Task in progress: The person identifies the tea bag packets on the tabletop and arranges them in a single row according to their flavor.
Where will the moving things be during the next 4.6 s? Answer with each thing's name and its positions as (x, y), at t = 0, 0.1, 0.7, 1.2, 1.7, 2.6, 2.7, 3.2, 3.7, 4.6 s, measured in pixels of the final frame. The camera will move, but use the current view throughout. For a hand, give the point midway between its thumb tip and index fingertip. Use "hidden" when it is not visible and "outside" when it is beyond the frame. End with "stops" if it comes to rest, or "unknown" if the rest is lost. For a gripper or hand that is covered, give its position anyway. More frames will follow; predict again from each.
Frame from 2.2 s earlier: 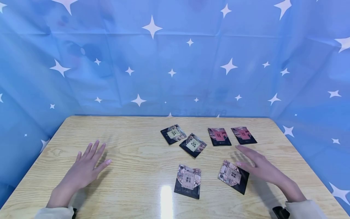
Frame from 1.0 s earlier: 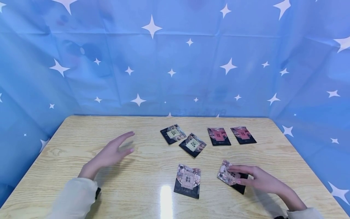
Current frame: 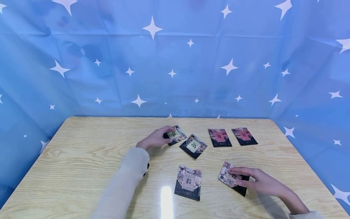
black tea packet with pale green label: (174, 135) (175, 135) (168, 137) (160, 141) (161, 143) (159, 145) (156, 146) (131, 149) (106, 154) (99, 158)
left hand: (178, 135) (180, 136) (172, 139) (161, 141) (165, 142) (162, 144) (159, 144) (134, 149) (109, 155) (101, 156)

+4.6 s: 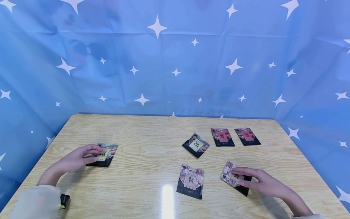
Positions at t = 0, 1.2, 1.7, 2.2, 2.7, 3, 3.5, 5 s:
black tea packet with pale green label: (196, 145) (196, 145) (196, 145) (196, 145) (191, 145) (191, 145) (187, 145) (152, 151)
right hand: (241, 176) (237, 158) (216, 146) (204, 143) (198, 143) (197, 143) (192, 143) (155, 150)

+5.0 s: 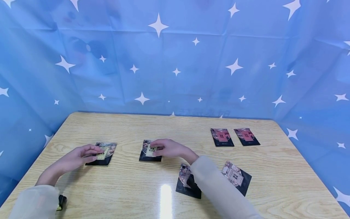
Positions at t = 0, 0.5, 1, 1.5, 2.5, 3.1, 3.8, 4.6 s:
black tea packet with pale green label: (151, 150) (139, 154) (130, 155) stops
right hand: (155, 149) (142, 153) (133, 155) (131, 154) (147, 145) (171, 146) (196, 163) (198, 178)

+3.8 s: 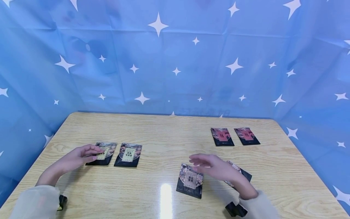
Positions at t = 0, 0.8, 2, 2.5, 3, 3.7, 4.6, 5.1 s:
black tea packet with pale pink label: (190, 181) (190, 180) (185, 176) (177, 169) (167, 162) (157, 158) stops
right hand: (196, 163) (198, 178) (191, 174) (182, 167) (172, 160) (162, 155) (158, 155) (158, 155)

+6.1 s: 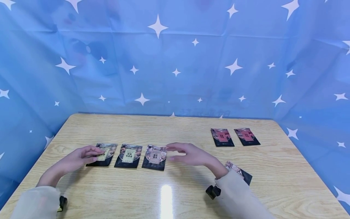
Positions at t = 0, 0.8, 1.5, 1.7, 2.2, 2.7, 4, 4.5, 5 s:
black tea packet with pale pink label: (239, 174) (239, 174) (239, 174) (236, 179) (228, 175) (214, 168) (192, 161) (184, 159) (181, 160)
right hand: (172, 152) (202, 153) (234, 162) (241, 168) (236, 173) (221, 169) (197, 161) (188, 161) (185, 161)

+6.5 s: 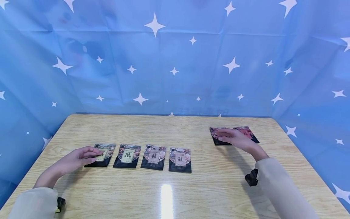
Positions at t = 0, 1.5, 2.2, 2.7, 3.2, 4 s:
black tea packet with red label: (221, 136) (219, 144) (213, 155) (209, 160) (206, 161) (206, 162)
right hand: (223, 135) (225, 146) (219, 157) (215, 162) (212, 164) (212, 164)

